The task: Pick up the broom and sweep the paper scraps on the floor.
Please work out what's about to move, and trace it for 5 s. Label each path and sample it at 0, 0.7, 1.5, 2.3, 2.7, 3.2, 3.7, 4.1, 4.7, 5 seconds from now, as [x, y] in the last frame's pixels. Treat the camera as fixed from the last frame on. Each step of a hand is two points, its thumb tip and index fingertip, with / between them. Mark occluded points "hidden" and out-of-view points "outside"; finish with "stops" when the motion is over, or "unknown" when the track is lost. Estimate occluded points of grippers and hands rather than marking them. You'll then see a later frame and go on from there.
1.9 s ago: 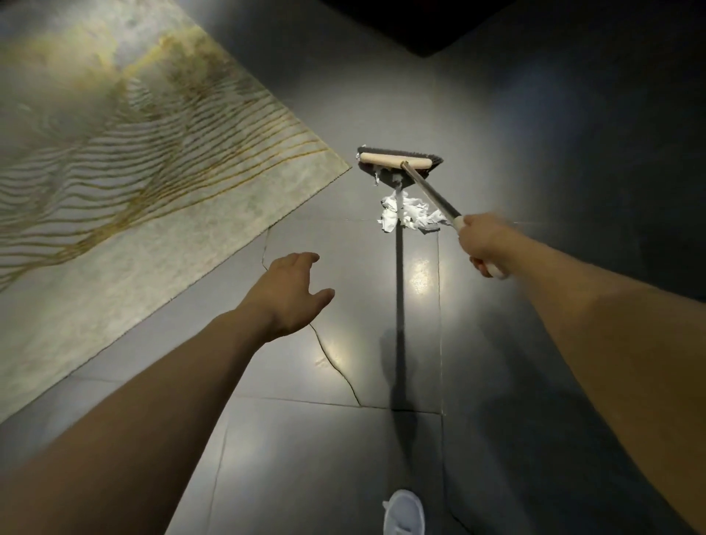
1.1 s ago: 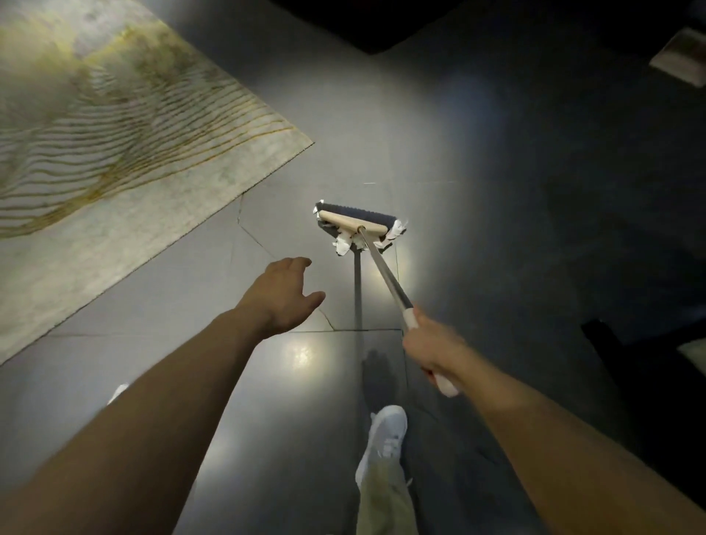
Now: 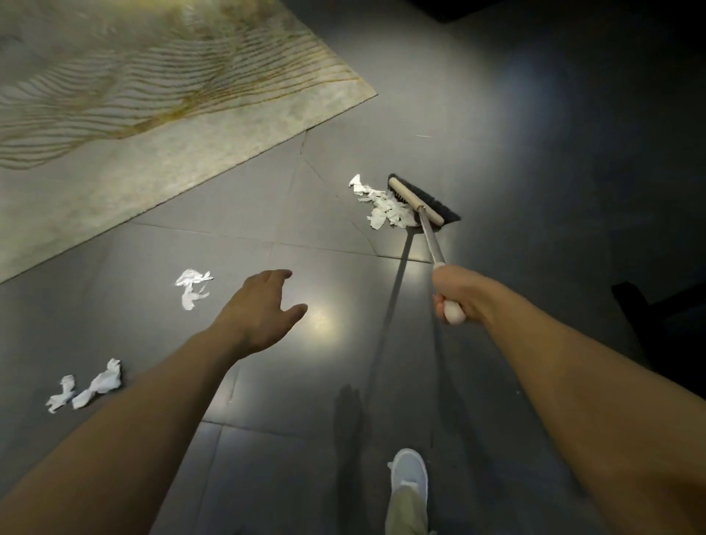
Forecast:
long-handled broom: [427, 227] [246, 374] [243, 293] outside [120, 378] [195, 309] [51, 493] [116, 423] [283, 320] [285, 338]
clump of white paper scraps: [385, 207] [280, 295] [271, 264] [161, 407] [206, 354] [206, 354] [229, 356] [246, 337] stops
twisted white paper scrap: [192, 287] [192, 287] [192, 287] [192, 287] [192, 287] [192, 287] [167, 308] [176, 305] stops
left hand: [304, 300]/[289, 264] [117, 464]/[115, 406] [62, 404]/[64, 363] outside outside outside/[7, 396] outside outside [88, 447]/[100, 399] [109, 456]/[115, 410]
right hand: [442, 288]/[435, 280] [241, 504]/[270, 447] [258, 372]/[272, 342] outside [145, 494]/[171, 427] [198, 384]/[220, 362] outside outside/[173, 484] [282, 386]/[300, 371] [289, 435]/[312, 400]

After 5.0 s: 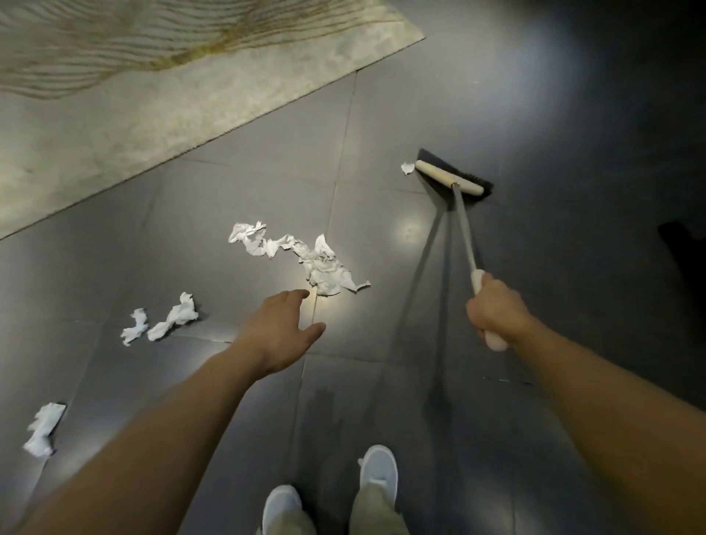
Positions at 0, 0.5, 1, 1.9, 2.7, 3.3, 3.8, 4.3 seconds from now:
long-handled broom: [462, 218] [334, 318] [196, 428] hidden hidden outside outside outside
left hand: [325, 316]/[307, 282] [248, 430]/[232, 374] outside/[29, 515] unknown
right hand: [478, 305]/[484, 280] [386, 438]/[380, 374] outside/[326, 522] unknown

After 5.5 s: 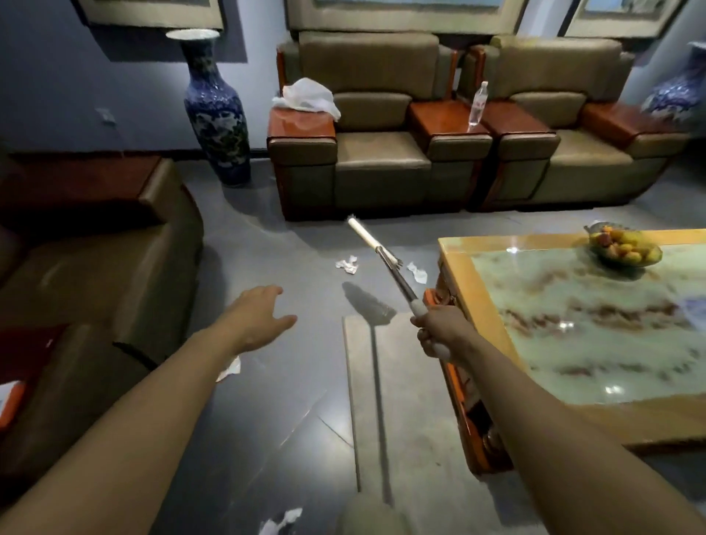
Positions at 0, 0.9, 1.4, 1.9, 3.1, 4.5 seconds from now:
long-handled broom: [396, 274] [464, 133] [543, 127] [624, 136] [674, 201] [615, 179]
crumpled white paper scrap: hidden [649, 250] [649, 250] [649, 250] [650, 247] [576, 275]
small crumpled white paper scrap: hidden [669, 265] [669, 265] [669, 265] [680, 235] [611, 188]
left hand: [294, 314]/[278, 285] [407, 124]/[406, 118] [492, 110]/[495, 107] [577, 117]/[581, 115] [633, 169]/[634, 169] [567, 171]/[568, 171]
right hand: [416, 320]/[412, 318] [464, 152]/[460, 149] [533, 145]/[533, 140] [612, 148]/[612, 151] [642, 208]/[654, 214] [606, 187]/[607, 192]

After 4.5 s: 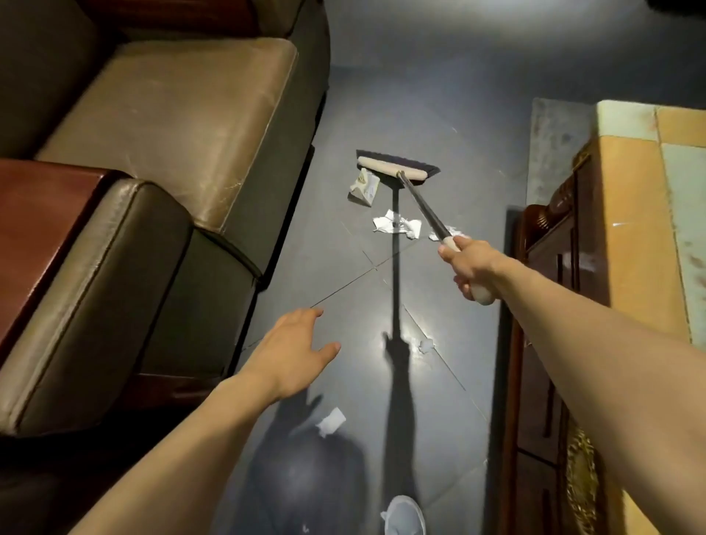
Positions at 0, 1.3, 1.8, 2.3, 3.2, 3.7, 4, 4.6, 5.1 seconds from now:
long-handled broom: [420, 202] [430, 511] [452, 347] outside outside [519, 489] [491, 471] outside outside
crumpled printed paper: [364, 186] [314, 278] stops
crumpled white paper scrap: [396, 225] [396, 225] [396, 225] [377, 329] [359, 400] stops
small crumpled white paper scrap: [443, 234] hidden [427, 270] [427, 286] [427, 286] [427, 286] [415, 316] [375, 486] [375, 486]
left hand: [338, 337]/[320, 300] outside [254, 523]/[244, 453] outside outside outside outside outside outside
right hand: [441, 251]/[440, 246] outside [462, 435]/[474, 397] outside outside outside/[534, 530] outside/[522, 526] outside outside

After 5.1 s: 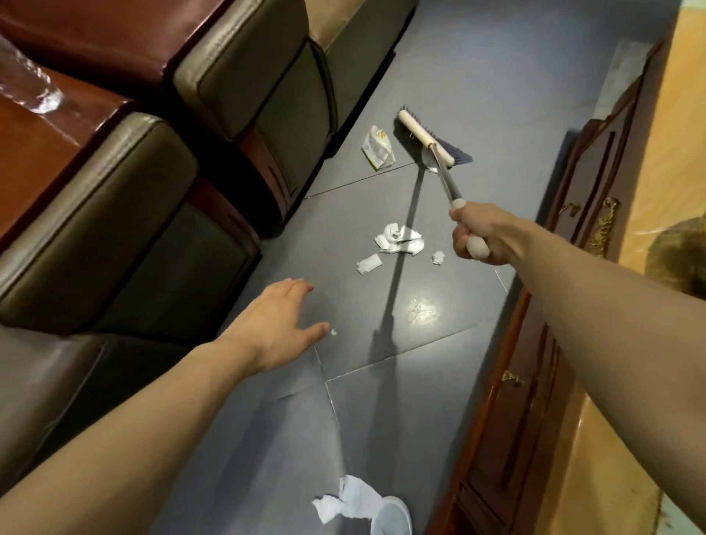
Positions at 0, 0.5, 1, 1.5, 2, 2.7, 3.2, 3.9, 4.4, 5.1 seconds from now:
long-handled broom: [442, 171] [395, 214] [340, 511] outside [399, 527] outside outside outside outside outside
crumpled printed paper: [378, 148] [350, 180] [298, 284] [273, 330] [273, 330] [273, 330] [273, 330] outside hidden outside
crumpled white paper scrap: [399, 239] [399, 239] [383, 352] [330, 482] [330, 482] outside outside outside outside outside
small crumpled white paper scrap: [429, 161] [396, 191] [356, 317] [310, 463] stops
small rectangular paper scrap: [368, 264] [368, 264] [332, 342] [265, 508] [265, 508] outside outside outside outside outside
flat torn white paper scrap: [349, 501] [349, 501] [349, 501] [349, 501] [349, 501] [349, 501] [349, 501] [349, 501] outside [346, 499]
left hand: [333, 319]/[315, 274] [281, 356]/[262, 307] outside outside outside outside outside outside unknown
right hand: [453, 218]/[449, 216] [441, 277]/[429, 275] outside outside outside outside outside outside outside outside

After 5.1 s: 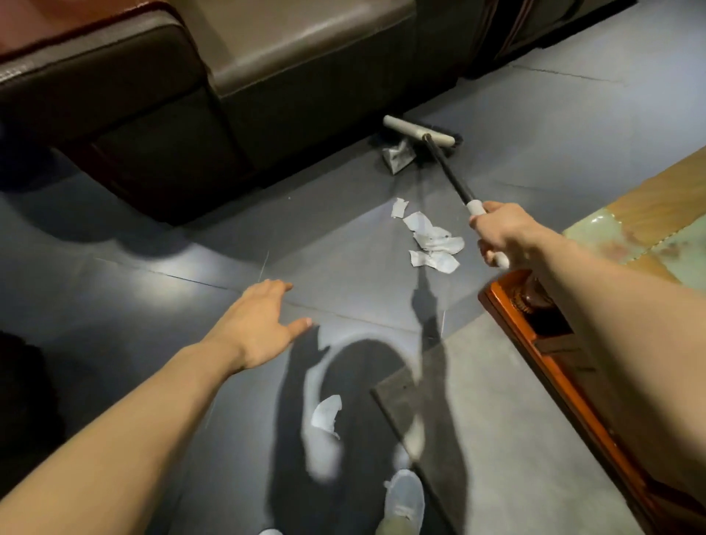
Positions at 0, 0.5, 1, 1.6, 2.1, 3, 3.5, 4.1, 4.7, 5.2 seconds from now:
long-handled broom: [446, 165] [434, 263] [336, 437] [450, 380] outside outside outside outside outside hidden
crumpled printed paper: [398, 156] [365, 248] [267, 411] [283, 400] [232, 528] outside outside outside hidden hidden
crumpled white paper scrap: [438, 240] [441, 264] [368, 410] [391, 380] outside outside outside outside outside hidden
small crumpled white paper scrap: [418, 223] [413, 241] hidden hidden hidden hidden hidden hidden hidden hidden
small rectangular paper scrap: [399, 207] [394, 232] [362, 286] [307, 380] [307, 380] [307, 380] hidden hidden hidden hidden
flat torn white paper scrap: [435, 260] [435, 260] [435, 260] [375, 358] hidden hidden hidden hidden hidden hidden
left hand: [311, 316]/[289, 278] [305, 362]/[284, 320] outside/[209, 474] outside/[195, 482] outside outside outside outside unknown
right hand: [484, 225]/[472, 227] [467, 359]/[468, 325] outside/[385, 534] [482, 471]/[472, 438] outside outside outside outside outside unknown

